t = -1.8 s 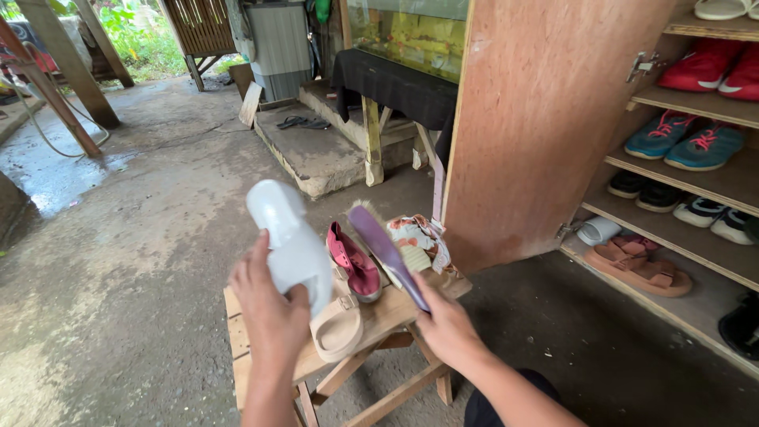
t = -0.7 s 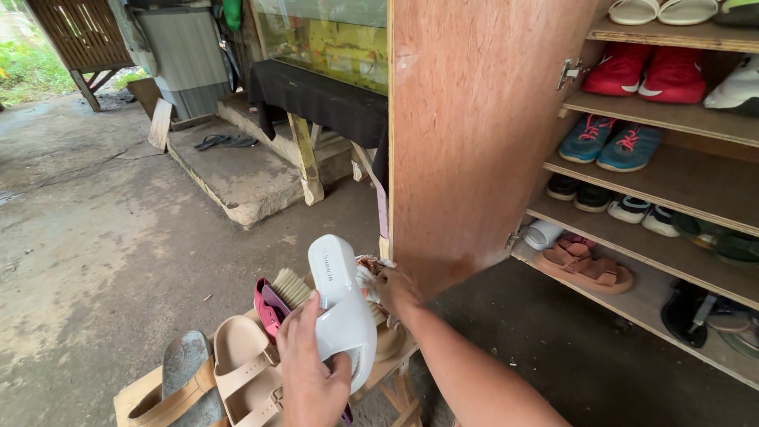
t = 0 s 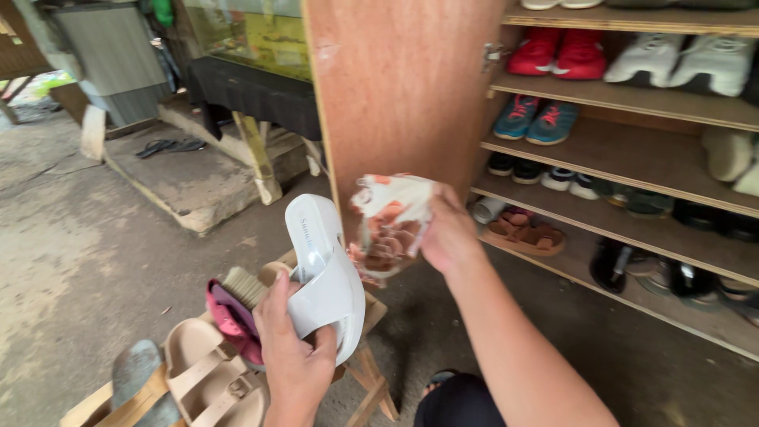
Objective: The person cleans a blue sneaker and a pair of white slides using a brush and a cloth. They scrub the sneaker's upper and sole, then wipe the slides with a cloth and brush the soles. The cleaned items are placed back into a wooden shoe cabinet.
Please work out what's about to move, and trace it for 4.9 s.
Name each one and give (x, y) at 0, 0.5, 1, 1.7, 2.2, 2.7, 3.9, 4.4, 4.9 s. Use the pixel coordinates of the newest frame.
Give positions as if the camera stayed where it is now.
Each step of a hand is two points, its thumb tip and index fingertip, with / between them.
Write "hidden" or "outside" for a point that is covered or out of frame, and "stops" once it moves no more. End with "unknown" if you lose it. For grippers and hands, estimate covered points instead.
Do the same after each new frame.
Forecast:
white slide sandal: (325, 275) (506, 257) (653, 365) (667, 385) (650, 358) (621, 358) (630, 365) (639, 356) (586, 337)
white and orange floral cloth: (391, 221) (527, 295) (680, 334) (690, 318) (666, 337) (672, 336) (684, 388) (684, 334) (609, 358)
left hand: (326, 320)/(281, 275) (499, 328)/(478, 258) (622, 416)/(662, 365) (619, 415)/(656, 352) (609, 391)/(632, 319) (639, 383)/(576, 287) (619, 356)/(602, 311) (654, 373)/(615, 283) (620, 359)/(550, 266)
right hand: (434, 189)/(421, 183) (524, 341)/(522, 307) (670, 326)/(681, 301) (705, 307)/(697, 287) (663, 330)/(632, 321) (664, 345)/(666, 325) (748, 354)/(688, 323) (656, 316)/(694, 296) (623, 338)/(634, 311)

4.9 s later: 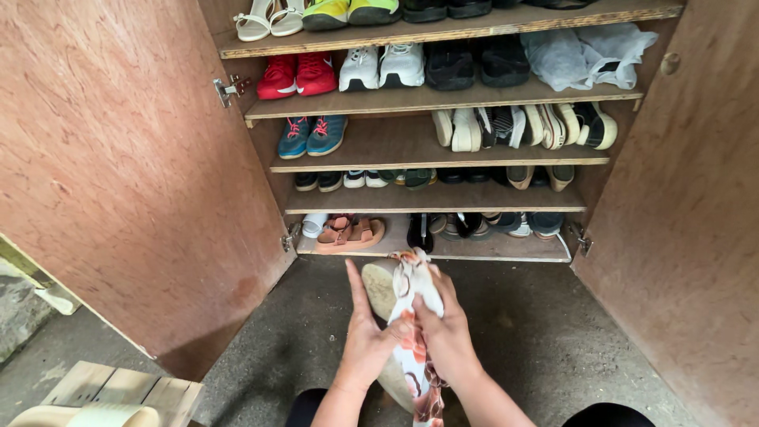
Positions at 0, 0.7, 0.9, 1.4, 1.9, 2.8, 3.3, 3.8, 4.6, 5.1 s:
white slide sandal: (387, 314) (379, 343) (356, 308) (389, 350) (325, 266) (310, 276) (342, 304) (375, 318) (318, 322) (306, 323)
white and orange floral cloth: (416, 320) (365, 272) (367, 314) (360, 276) (355, 299) (354, 325) (434, 327) (397, 347) (363, 354) (341, 332)
left hand: (410, 322)/(346, 263) (327, 298)/(331, 252) (318, 306)/(318, 249) (323, 312)/(366, 262) (315, 273)/(293, 233) (280, 262)/(295, 238) (288, 276)/(319, 241) (334, 290)/(310, 256) (264, 359)/(277, 311) (275, 358)/(281, 313)
right hand: (417, 299)/(420, 271) (382, 316)/(367, 295) (394, 361)/(371, 343) (365, 303)/(361, 259) (369, 338)/(352, 308) (366, 363)/(354, 345) (417, 355)/(431, 318) (391, 348)/(394, 314) (378, 336)/(368, 305) (341, 343)/(335, 292)

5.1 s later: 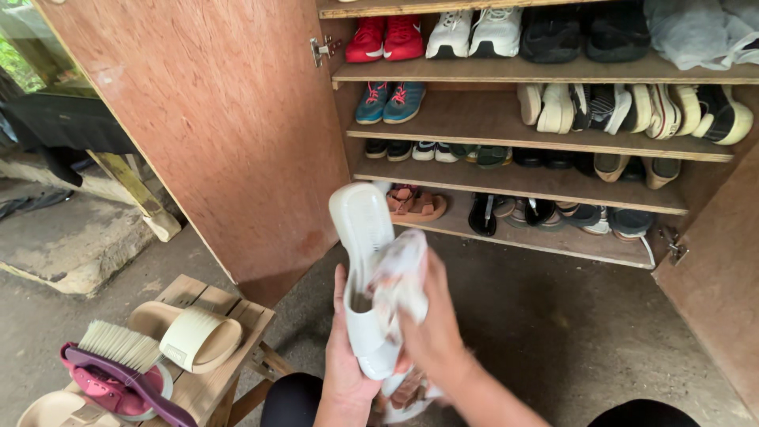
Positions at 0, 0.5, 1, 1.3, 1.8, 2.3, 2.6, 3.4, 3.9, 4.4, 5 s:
white slide sandal: (368, 279) (365, 291) (337, 302) (381, 320) (353, 290) (372, 298) (347, 281) (339, 283) (350, 262) (365, 274) (329, 257)
white and orange floral cloth: (402, 291) (419, 299) (419, 326) (405, 261) (368, 299) (405, 272) (359, 302) (371, 286) (371, 333) (362, 337) (427, 335)
left hand: (338, 303)/(345, 266) (333, 309)/(368, 287) (313, 322)/(352, 293) (341, 331)/(369, 290) (328, 313)/(320, 276) (346, 315)/(323, 274) (324, 316)/(303, 276) (315, 309)/(297, 269) (332, 303)/(305, 258) (339, 306)/(321, 258) (307, 276)/(328, 256)
right hand: (399, 301)/(402, 252) (401, 271)/(396, 238) (427, 308)/(418, 275) (406, 274)/(412, 223) (384, 341)/(363, 316) (409, 256)/(389, 217) (382, 332)/(358, 322) (397, 312)/(371, 294) (385, 325)/(375, 285) (367, 359)/(360, 335) (405, 263)/(407, 252)

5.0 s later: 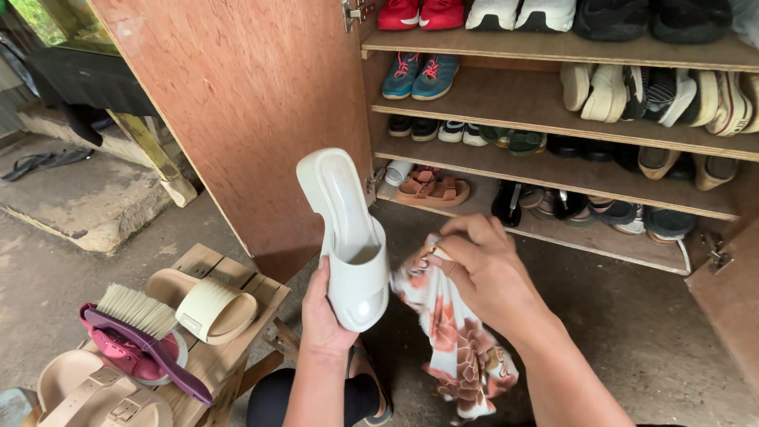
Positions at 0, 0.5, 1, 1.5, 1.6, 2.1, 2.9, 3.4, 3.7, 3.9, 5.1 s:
white slide sandal: (347, 240) (326, 214) (310, 191) (284, 181) (294, 202) (324, 232) (301, 238) (304, 246) (310, 249) (302, 244) (359, 268)
white and orange floral cloth: (453, 332) (491, 222) (433, 291) (304, 370) (353, 367) (363, 364) (363, 348) (363, 353) (373, 372) (360, 346) (395, 353)
left hand: (325, 259)/(347, 239) (304, 238)/(328, 215) (290, 222)/(311, 191) (270, 227)/(314, 205) (275, 233)/(321, 211) (300, 261)/(311, 226) (283, 263)/(312, 246) (289, 267)/(314, 249) (293, 269)/(314, 250) (284, 267)/(310, 246) (328, 289)/(365, 265)
right hand: (434, 254)/(436, 242) (750, 127)/(702, 117) (412, 195)/(397, 185) (315, 287)/(334, 274) (358, 299)/(358, 287) (364, 328)/(356, 310) (370, 353)/(328, 310) (364, 353)/(323, 305) (363, 326)/(332, 287) (352, 341)/(318, 312) (391, 263)/(395, 210)

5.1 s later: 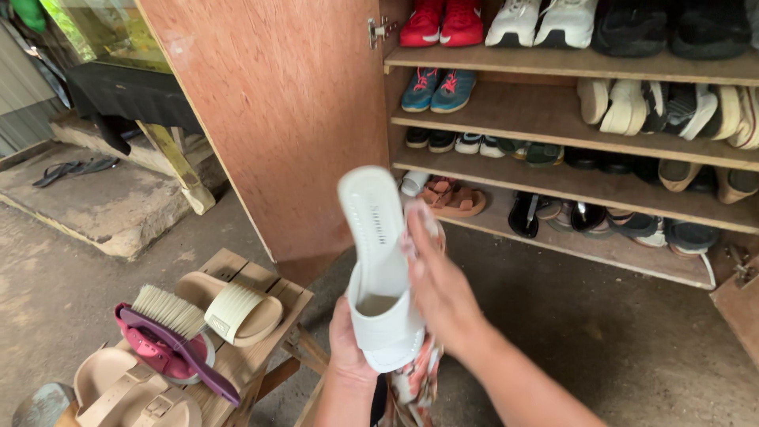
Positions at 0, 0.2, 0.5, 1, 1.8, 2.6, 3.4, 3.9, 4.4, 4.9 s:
white slide sandal: (379, 270) (387, 273) (357, 264) (331, 264) (335, 248) (327, 227) (346, 240) (318, 248) (307, 264) (312, 270)
white and orange floral cloth: (417, 350) (436, 355) (415, 336) (402, 348) (379, 362) (347, 319) (378, 342) (375, 330) (366, 368) (355, 324)
left hand: (350, 290)/(385, 268) (355, 291)/(389, 273) (330, 282)/(361, 259) (300, 282)/(345, 251) (312, 270)/(326, 244) (301, 284)/(302, 252) (354, 272)/(323, 240) (323, 264)/(305, 242) (277, 264)/(312, 247) (281, 272)/(320, 249)
right hand: (415, 263)/(417, 215) (427, 241)/(419, 199) (402, 298)/(404, 254) (404, 326)/(388, 296) (383, 338)/(368, 319) (340, 294)/(330, 277) (380, 278)/(375, 259) (381, 329)/(365, 316) (369, 322)/(354, 304) (373, 323)/(358, 314)

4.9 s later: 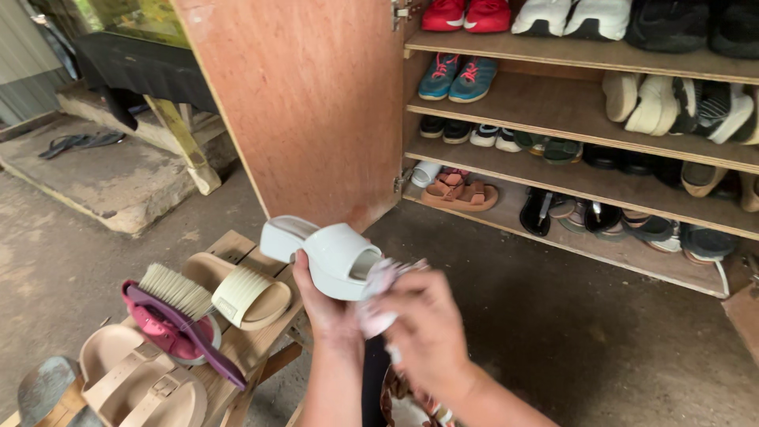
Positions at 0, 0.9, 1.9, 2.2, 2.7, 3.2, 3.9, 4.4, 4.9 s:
white slide sandal: (328, 256) (339, 262) (378, 287) (334, 299) (179, 371) (158, 371) (178, 371) (291, 325) (361, 300)
purple hand brush: (180, 318) (180, 318) (180, 318) (180, 318) (180, 318) (180, 318) (202, 299) (310, 231) (431, 284)
white and orange floral cloth: (385, 314) (418, 351) (424, 356) (395, 373) (305, 397) (372, 412) stops
left hand: (297, 256)/(338, 235) (304, 263)/(333, 238) (337, 271)/(332, 249) (336, 307)/(294, 259) (127, 416)/(141, 320) (120, 406)/(105, 342) (128, 403)/(122, 337) (259, 319)/(257, 268) (333, 291)/(341, 250)
right hand: (390, 313)/(378, 303) (406, 289)/(412, 282) (410, 294)/(406, 268) (354, 325)/(348, 296) (286, 367)/(267, 354) (306, 371)/(309, 344) (247, 320)/(232, 304) (379, 278)/(373, 277) (471, 323)/(469, 311)

